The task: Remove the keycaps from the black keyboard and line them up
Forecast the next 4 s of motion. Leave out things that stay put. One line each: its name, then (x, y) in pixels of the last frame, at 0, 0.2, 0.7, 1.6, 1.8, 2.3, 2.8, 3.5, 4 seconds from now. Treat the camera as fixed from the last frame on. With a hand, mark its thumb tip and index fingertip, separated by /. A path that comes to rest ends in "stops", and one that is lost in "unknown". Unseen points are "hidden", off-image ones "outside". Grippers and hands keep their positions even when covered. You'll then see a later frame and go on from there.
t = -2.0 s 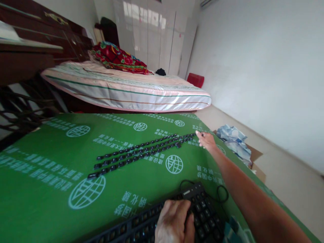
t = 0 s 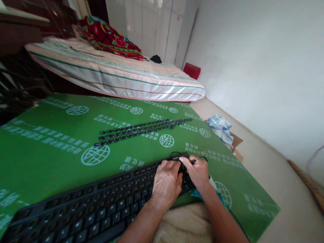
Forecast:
wire keycap puller with black handle: (194, 161) (195, 161) (193, 161) (195, 162) (195, 160) (199, 161) (205, 161) (190, 167) (186, 165)
left hand: (179, 174)/(181, 167) (182, 174)/(183, 167) (183, 171)/(183, 168) (182, 167)/(184, 165) (180, 166)/(182, 165) (181, 167)/(185, 164) (180, 165)/(183, 159) (179, 161)/(181, 156) (177, 159)/(180, 157)
right hand: (182, 158)/(188, 170) (182, 158)/(189, 170) (182, 158)/(189, 170) (185, 157)/(192, 169) (185, 156)/(192, 168) (190, 155)/(189, 165) (198, 153)/(194, 159) (184, 164)/(179, 158) (183, 164)/(179, 159)

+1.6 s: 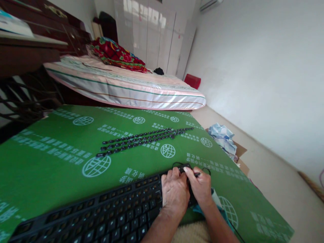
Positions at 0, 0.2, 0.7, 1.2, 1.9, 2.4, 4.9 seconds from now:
wire keycap puller with black handle: (197, 174) (198, 172) (201, 173) (208, 174) (192, 180) (188, 178) (189, 132)
small black keycap: hidden hidden hidden (184, 175) (182, 170) (182, 169) (186, 132)
left hand: (184, 179)/(186, 177) (182, 179)/(185, 177) (183, 179)/(187, 176) (182, 177)/(185, 170) (181, 173)/(183, 168) (179, 171)/(182, 168) unknown
right hand: (187, 168)/(195, 182) (187, 167)/(194, 181) (192, 166)/(191, 178) (201, 165)/(196, 171) (187, 177)/(181, 170) (185, 176)/(181, 170) (188, 133)/(186, 133)

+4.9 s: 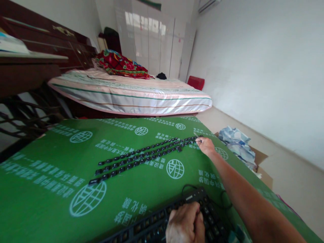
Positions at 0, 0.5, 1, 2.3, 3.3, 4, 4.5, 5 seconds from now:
wire keycap puller with black handle: (198, 140) (195, 140) (195, 140) hidden (222, 198) (217, 197) (217, 199) (223, 201)
right hand: (197, 142)/(195, 141) (196, 144)/(193, 141) (195, 144)/(193, 141) (217, 149)/(217, 160) (211, 205)/(215, 211) (207, 203)/(210, 206) (208, 200)/(212, 208) (211, 201)/(213, 212)

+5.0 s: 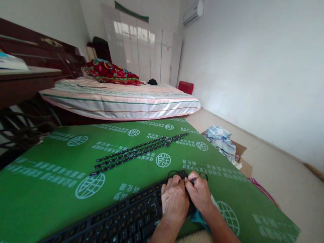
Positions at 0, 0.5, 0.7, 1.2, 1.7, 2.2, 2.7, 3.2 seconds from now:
wire keycap puller with black handle: (196, 178) (198, 178) (199, 178) (198, 180) (194, 185) (189, 188) (196, 150) (188, 134)
small black keycap: hidden hidden hidden (184, 182) (182, 180) (180, 178) (190, 150) (186, 140)
left hand: (182, 185)/(186, 186) (183, 184)/(186, 186) (183, 185)/(186, 187) (180, 187)/(184, 179) (182, 184)/(181, 178) (180, 182)/(180, 178) (179, 182)/(180, 178) (179, 187)/(184, 185)
right hand: (187, 178)/(189, 186) (188, 177)/(192, 185) (188, 177)/(192, 185) (189, 178)/(191, 184) (192, 184)/(185, 180) (186, 186)/(180, 181) (189, 153)/(191, 152) (186, 142)/(188, 141)

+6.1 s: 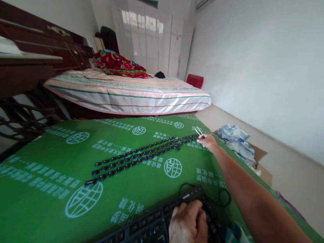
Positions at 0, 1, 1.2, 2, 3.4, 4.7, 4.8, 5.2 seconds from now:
wire keycap puller with black handle: (200, 134) (235, 198) (229, 199) (230, 202) (220, 197) (231, 204) (236, 208) (236, 201)
left hand: (196, 212)/(202, 208) (194, 201)/(198, 193) (195, 202)/(198, 193) (198, 202)/(201, 194) (201, 205)/(204, 198) (217, 214)/(214, 205) (218, 215)/(214, 205) (216, 218)/(213, 206)
right hand: (197, 140)/(198, 139) (217, 190)/(221, 204) (210, 192)/(217, 205) (212, 198)/(214, 204) (209, 198)/(220, 210) (217, 198)/(211, 191) (218, 198)/(212, 191) (219, 196)/(215, 194)

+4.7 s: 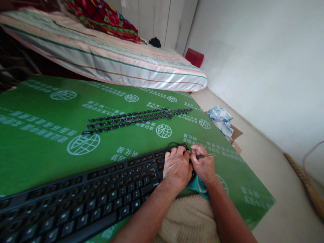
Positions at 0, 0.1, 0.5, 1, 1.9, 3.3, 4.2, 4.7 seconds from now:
wire keycap puller with black handle: (204, 156) (207, 158) (207, 153) (210, 157) (209, 152) (217, 145) (216, 144) (204, 122)
long black keycap: hidden hidden (191, 159) (188, 156) (186, 153) (200, 145) (200, 144) hidden
left hand: (192, 161)/(191, 157) (193, 162)/(191, 157) (191, 164)/(191, 157) (187, 161)/(190, 154) (183, 157)/(185, 148) (182, 156)/(185, 151) (182, 157)/(186, 152) (180, 158)/(184, 153)
right hand: (195, 152)/(191, 148) (195, 152)/(191, 148) (196, 150)/(193, 150) (197, 151)/(195, 152) (198, 147)/(196, 150) (204, 146)/(197, 148) (203, 145)/(198, 147) (196, 125)/(197, 130)

